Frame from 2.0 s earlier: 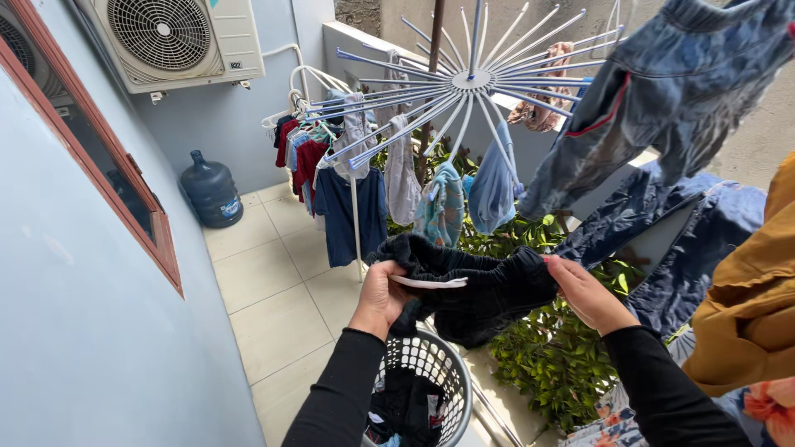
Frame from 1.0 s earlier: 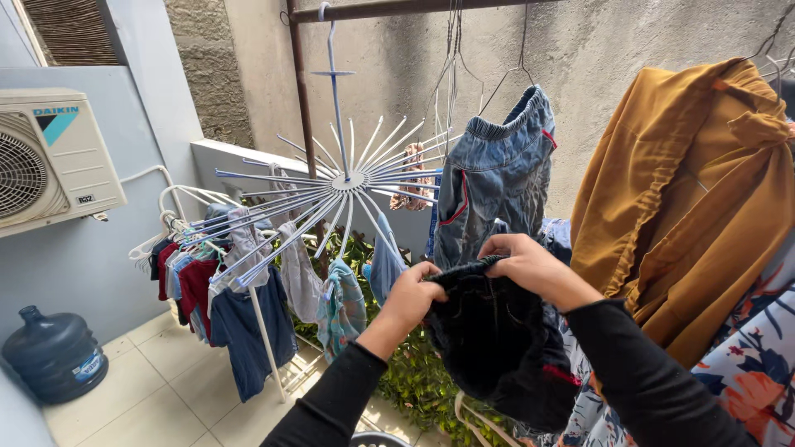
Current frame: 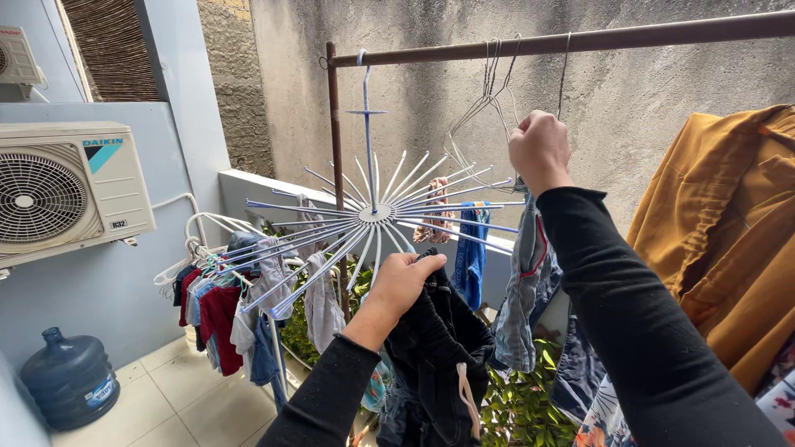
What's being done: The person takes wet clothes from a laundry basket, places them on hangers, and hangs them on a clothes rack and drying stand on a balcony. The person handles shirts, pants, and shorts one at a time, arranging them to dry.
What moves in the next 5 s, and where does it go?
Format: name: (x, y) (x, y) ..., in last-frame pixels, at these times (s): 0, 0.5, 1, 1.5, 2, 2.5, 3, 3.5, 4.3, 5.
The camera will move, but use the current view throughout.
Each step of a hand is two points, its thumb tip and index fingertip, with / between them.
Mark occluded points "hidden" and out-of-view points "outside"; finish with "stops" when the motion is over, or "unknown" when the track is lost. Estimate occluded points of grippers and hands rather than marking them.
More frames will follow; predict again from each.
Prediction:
dark jeans with red trim and white drawstring: (437, 360) (474, 371) (492, 365) (513, 396) outside outside (771, 328) (706, 265) outside outside
thin wire hanger: (497, 124) (584, 137) (746, 323) (673, 380) (591, 404) (679, 387) (729, 137) (715, 104) hidden hidden
left hand: (442, 257)/(436, 280) (486, 275)/(473, 292) (490, 273)/(473, 258) (469, 251)/(470, 267) (433, 320)/(438, 309) (576, 341)/(556, 312) (555, 304)/(519, 256) (549, 288)/(532, 263) (451, 387)/(457, 383) outside
right hand: (521, 134)/(520, 137) (624, 121)/(625, 119) (720, 281)/(680, 295) (656, 337)/(620, 352) (559, 413)/(580, 437) (688, 378)/(643, 337) (756, 147)/(721, 108) (722, 110)/(726, 75) (527, 395)/(530, 379) outside

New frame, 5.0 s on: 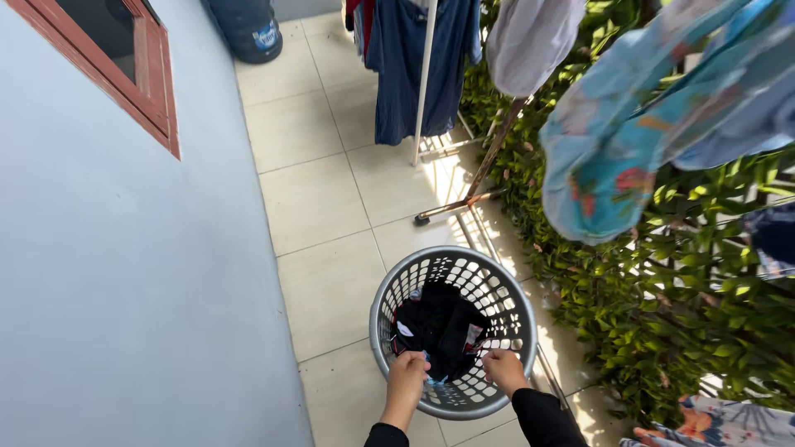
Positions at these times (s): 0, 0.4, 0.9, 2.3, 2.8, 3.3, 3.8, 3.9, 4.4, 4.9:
black pants with white pocket lining: (441, 325) (435, 309) (435, 312) outside outside outside outside outside outside outside
left hand: (421, 356)/(425, 354) (404, 335)/(399, 314) (410, 339)/(398, 318) (620, 394)/(587, 343) outside/(694, 390) (601, 274)/(651, 274) (553, 332)/(612, 330) (474, 291)/(514, 286) (697, 409)/(668, 366) (557, 248)/(563, 265)
right hand: (485, 357)/(482, 361) (444, 344)/(443, 338) (444, 329)/(440, 323) (712, 268)/(649, 262) outside outside (635, 357)/(618, 338) (767, 371)/(730, 379) outside unknown

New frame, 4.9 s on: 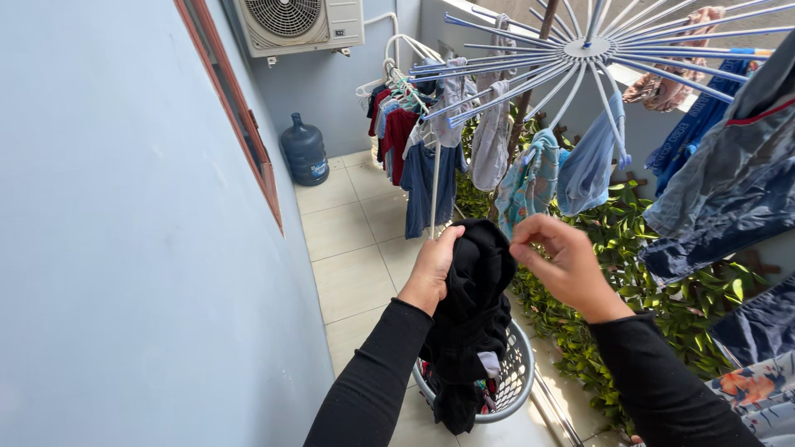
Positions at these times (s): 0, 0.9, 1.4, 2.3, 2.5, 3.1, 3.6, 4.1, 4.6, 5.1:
black pants with white pocket lining: (470, 310) (452, 298) (505, 294) (476, 312) (470, 322) (470, 330) (483, 305) (510, 302) (496, 317) (489, 334)
left hand: (458, 225)/(469, 238) (440, 204)/(453, 219) (493, 251)/(456, 250) (479, 235)/(486, 241) (487, 250)/(495, 258) (479, 249)/(471, 270) (433, 232)/(429, 240) (475, 244)/(481, 242) (493, 226)/(494, 249) (483, 237)/(483, 254)
right hand: (510, 253)/(517, 243) (478, 274)/(473, 266) (519, 198)/(511, 199) (501, 298)/(491, 291) (499, 294)/(491, 291) (490, 305)/(496, 309) (524, 208)/(519, 207) (568, 207)/(558, 215) (508, 277)/(514, 269) (504, 277)/(500, 262)

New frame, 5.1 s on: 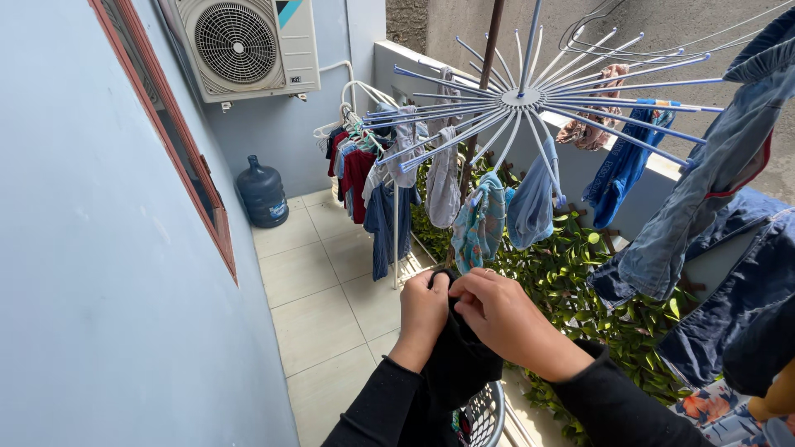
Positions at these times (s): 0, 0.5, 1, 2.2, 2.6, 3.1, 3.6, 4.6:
black pants with white pocket lining: (453, 366) (456, 355) (461, 346) (446, 320) (449, 297) (449, 322) (443, 264) (419, 329)
left hand: (442, 268)/(443, 284) (452, 281)/(446, 299) (437, 270)/(435, 288) (435, 210)/(453, 215) (437, 160)/(448, 155) (446, 263)/(441, 292) (421, 281)/(413, 275) (429, 233)/(441, 238)
right hand: (463, 308)/(459, 292) (482, 353)/(478, 346) (488, 278)/(479, 271) (470, 275)/(473, 243) (569, 252)/(544, 197) (468, 284)/(458, 279) (510, 242)/(492, 247) (445, 314)/(448, 297)

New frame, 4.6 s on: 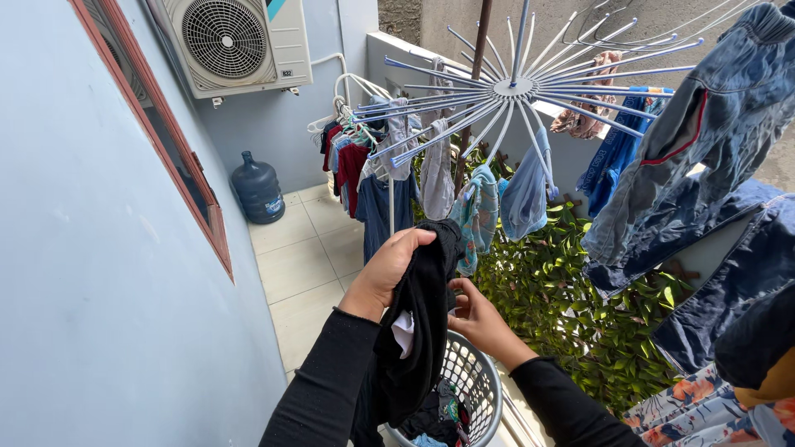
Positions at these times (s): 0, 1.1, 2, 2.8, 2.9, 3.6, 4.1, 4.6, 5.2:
black pants with white pocket lining: (416, 329) (447, 347) (490, 327) (429, 340) (427, 340) (439, 333) (456, 323) (440, 319) (466, 329)
left hand: (426, 233)/(437, 238) (443, 260)/(458, 265) (465, 312)/(459, 307) (397, 247)/(409, 254) (393, 249)/(406, 254) (423, 247)/(442, 258) (407, 263)/(424, 270) (378, 283)/(391, 298) (428, 271)/(438, 278)
right hand: (443, 314)/(445, 297) (464, 294)/(486, 268) (509, 262)/(500, 256) (458, 367)/(448, 363) (461, 367)/(446, 361) (438, 316)/(430, 304) (443, 329)/(441, 322) (525, 237)/(516, 241) (534, 222)/(532, 241)

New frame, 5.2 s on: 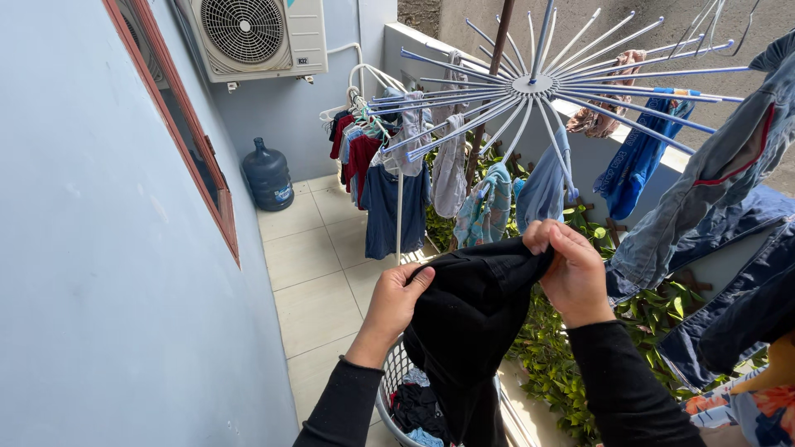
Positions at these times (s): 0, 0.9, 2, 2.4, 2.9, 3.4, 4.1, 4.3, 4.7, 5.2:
black pants with white pocket lining: (470, 329) (471, 343) (445, 337) (448, 344) (471, 341) (473, 319) (492, 268) (491, 286) (470, 344) (487, 317)
left hand: (433, 269)/(444, 277) (468, 294)/(438, 308) (429, 266)/(438, 268) (405, 287)/(413, 297) (481, 272)/(466, 250) (446, 185)/(448, 201) (368, 240)/(373, 250) (397, 313)/(412, 316) (451, 267)/(459, 255) (435, 265)/(430, 241)
right hand: (545, 224)/(541, 243) (485, 257)/(486, 261) (460, 352)/(453, 350) (488, 280)/(480, 278) (532, 222)/(522, 216) (535, 214)/(528, 209) (518, 262)/(494, 261) (561, 234)/(545, 229) (509, 314)/(511, 291) (539, 250)/(539, 230)

